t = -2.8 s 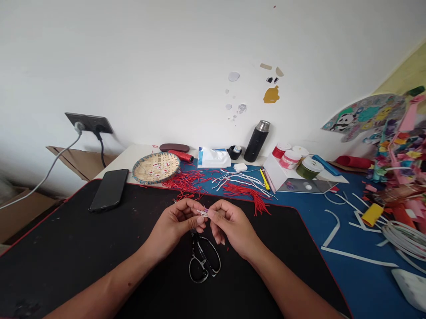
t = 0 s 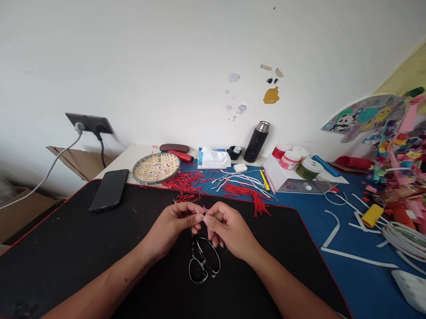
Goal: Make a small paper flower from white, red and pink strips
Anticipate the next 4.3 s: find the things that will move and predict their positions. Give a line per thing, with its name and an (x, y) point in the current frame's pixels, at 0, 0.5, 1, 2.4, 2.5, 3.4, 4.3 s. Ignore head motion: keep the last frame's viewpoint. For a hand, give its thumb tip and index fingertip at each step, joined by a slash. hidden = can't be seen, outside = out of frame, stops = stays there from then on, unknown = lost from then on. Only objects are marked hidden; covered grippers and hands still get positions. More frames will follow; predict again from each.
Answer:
left hand: (206, 216)/(205, 213) (207, 217)/(204, 215) (210, 224)/(205, 224) (207, 220)/(201, 217) (208, 222)/(202, 219) (210, 224)/(208, 225) (206, 218)/(203, 215)

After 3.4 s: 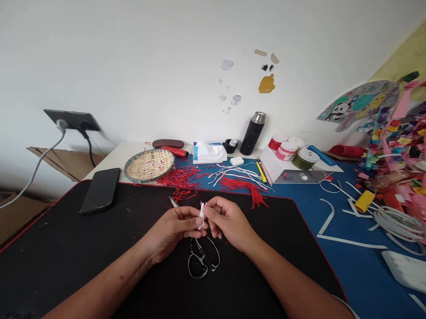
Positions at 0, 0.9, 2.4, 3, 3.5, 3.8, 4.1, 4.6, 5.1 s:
small folded white paper strip piece: (202, 215) (198, 208) (202, 207) (202, 206) (201, 211) stops
left hand: (208, 220)/(205, 221) (203, 214)/(201, 211) (204, 214)/(203, 211) (204, 211)/(204, 212) (203, 210)/(199, 208) (205, 214)/(202, 210) (204, 214)/(201, 206) (204, 213)/(200, 205) (205, 214)/(201, 201)

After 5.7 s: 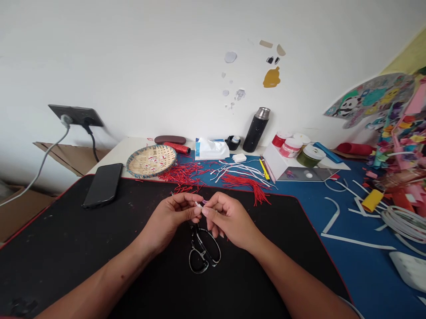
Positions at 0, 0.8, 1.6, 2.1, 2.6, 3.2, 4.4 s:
left hand: (204, 209)/(203, 200) (206, 215)/(203, 213) (204, 208)/(200, 208) (203, 210)/(202, 206) (203, 207)/(200, 210) (199, 203)/(196, 204) (202, 204)/(199, 205)
right hand: (202, 209)/(206, 212) (201, 212)/(206, 216) (200, 211)/(201, 214) (202, 209)/(202, 216) (201, 211)/(197, 216) (205, 205)/(198, 207) (205, 204)/(204, 220)

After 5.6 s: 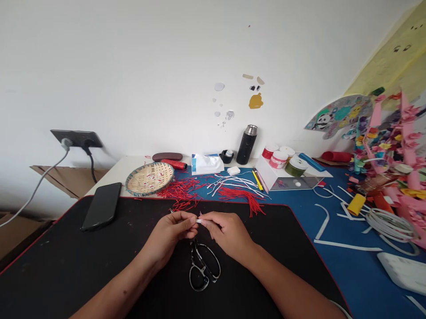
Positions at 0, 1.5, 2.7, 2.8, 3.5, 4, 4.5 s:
thin red paper strip: hidden hidden hidden hidden (213, 238) (198, 218) (196, 228)
right hand: (201, 221)/(195, 222) (238, 195)/(236, 199) (233, 190)/(235, 195) (223, 194)/(226, 199) (197, 218)/(202, 223) (197, 226)/(203, 234) (196, 233)/(202, 240)

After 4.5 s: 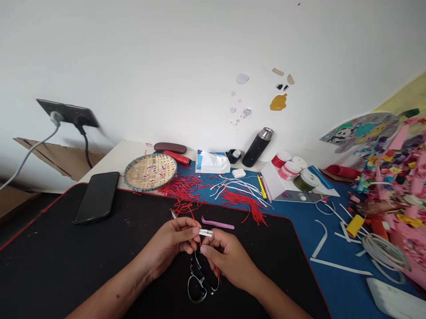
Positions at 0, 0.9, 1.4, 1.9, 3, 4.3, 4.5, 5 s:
small folded white paper strip piece: (206, 233) (205, 236) (213, 252) (205, 230) (211, 236) (203, 227) (201, 219) (202, 222)
thin red paper strip: (200, 239) (201, 245) (207, 235) (191, 228) (202, 236) (204, 236) (196, 230) (198, 235)
left hand: (205, 230)/(201, 231) (206, 232)/(200, 239) (212, 248)/(204, 249) (202, 229)/(198, 233) (208, 237)/(201, 238) (203, 227)/(196, 226) (198, 224)/(192, 221) (200, 227)/(194, 223)
right hand: (199, 245)/(203, 250) (200, 260)/(201, 267) (209, 222)/(207, 227) (197, 241)/(198, 249) (203, 233)/(202, 240) (214, 216)/(209, 217) (217, 217)/(215, 224) (203, 238)/(195, 227)

